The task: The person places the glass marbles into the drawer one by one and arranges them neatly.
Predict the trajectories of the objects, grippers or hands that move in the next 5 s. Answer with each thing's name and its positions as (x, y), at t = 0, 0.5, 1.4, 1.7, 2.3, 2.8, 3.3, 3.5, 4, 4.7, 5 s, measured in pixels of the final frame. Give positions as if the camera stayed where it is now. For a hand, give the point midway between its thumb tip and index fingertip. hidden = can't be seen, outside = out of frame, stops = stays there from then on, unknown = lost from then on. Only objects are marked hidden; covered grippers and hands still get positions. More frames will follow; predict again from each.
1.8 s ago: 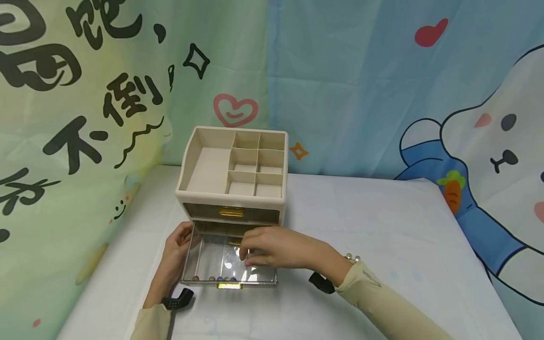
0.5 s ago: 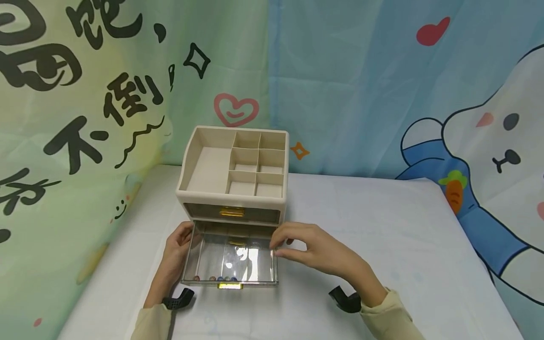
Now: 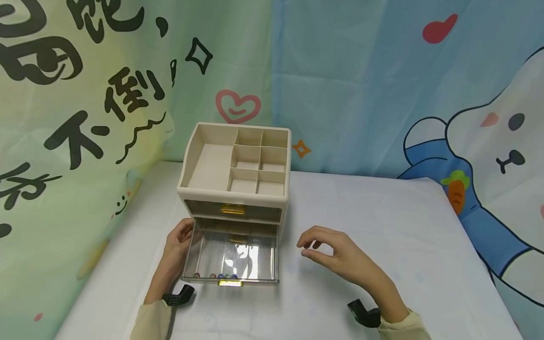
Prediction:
clear glass marble: (358, 258) (358, 258) (358, 258) (358, 258) (359, 258) (364, 259) (364, 262) (364, 263) (366, 263) (343, 261) (332, 259)
right hand: (306, 249) (332, 248) (352, 250) (350, 254) (356, 254) (366, 258) (366, 261) (365, 262) (367, 264) (344, 259) (334, 257)

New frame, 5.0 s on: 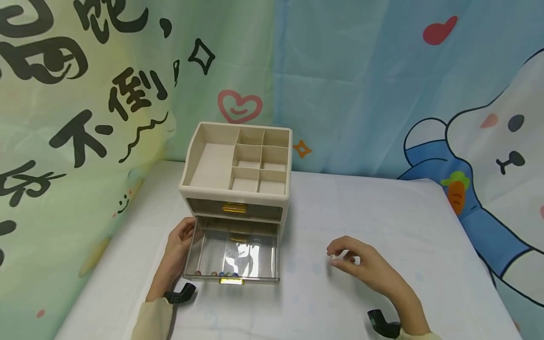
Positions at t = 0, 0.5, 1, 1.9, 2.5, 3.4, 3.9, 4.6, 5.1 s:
clear glass marble: (332, 257) (313, 251) (291, 249) (254, 249) (237, 254) (215, 270) (218, 272) (224, 270) (226, 271)
right hand: (334, 256) (316, 251) (295, 247) (261, 250) (244, 254) (225, 271) (228, 271) (231, 269) (233, 268)

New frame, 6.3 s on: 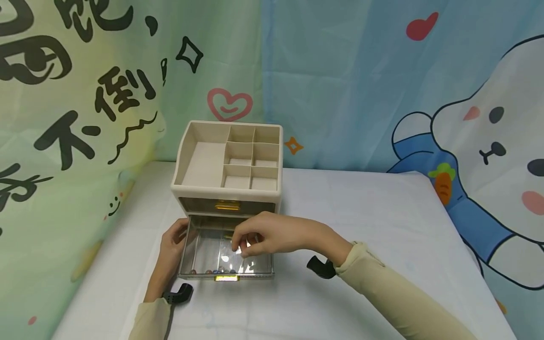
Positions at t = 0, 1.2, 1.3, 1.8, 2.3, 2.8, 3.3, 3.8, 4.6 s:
right hand: (246, 252) (311, 226) (316, 225) (337, 227) (345, 236) (351, 242) (351, 250) stops

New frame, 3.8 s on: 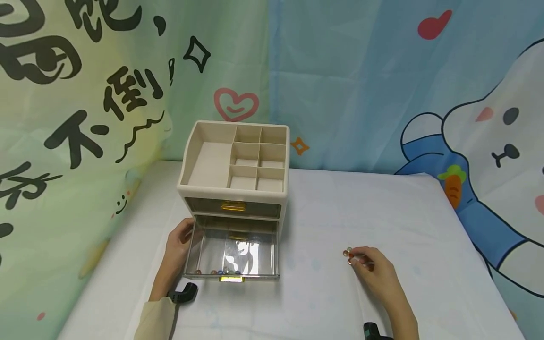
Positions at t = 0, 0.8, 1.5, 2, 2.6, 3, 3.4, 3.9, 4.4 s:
red glass marble: (351, 256) (354, 257) (359, 256) (353, 247) (334, 240) (321, 236) (300, 239) (281, 241) (278, 237)
right hand: (356, 253) (357, 256) (363, 253) (358, 243) (340, 236) (328, 233) (308, 235) (288, 238) (285, 235)

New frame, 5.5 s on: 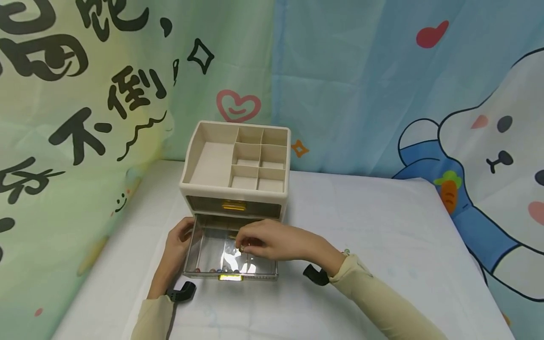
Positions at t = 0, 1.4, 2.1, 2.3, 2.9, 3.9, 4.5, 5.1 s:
red glass marble: (241, 248) (234, 252) (233, 267) stops
right hand: (248, 248) (243, 250) (244, 250) (246, 247) (264, 239) (307, 232) (332, 238) (346, 241)

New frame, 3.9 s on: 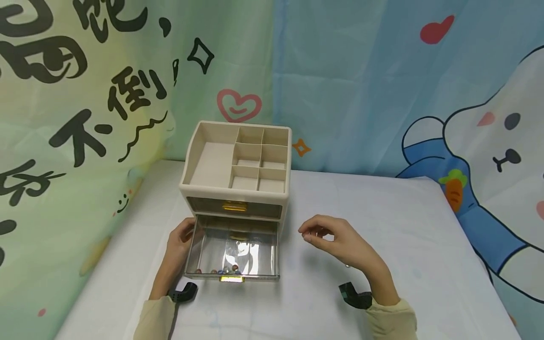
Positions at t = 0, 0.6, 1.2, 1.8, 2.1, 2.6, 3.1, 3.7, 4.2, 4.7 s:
green glass marble: (349, 252) (349, 252) (349, 252) (349, 252) (349, 252) (349, 251) (348, 250) (336, 244) (318, 238) (295, 235)
right hand: (309, 233) (334, 239) (348, 242) (355, 245) (355, 248) (354, 250) (352, 249) (341, 241) (322, 237) (300, 236)

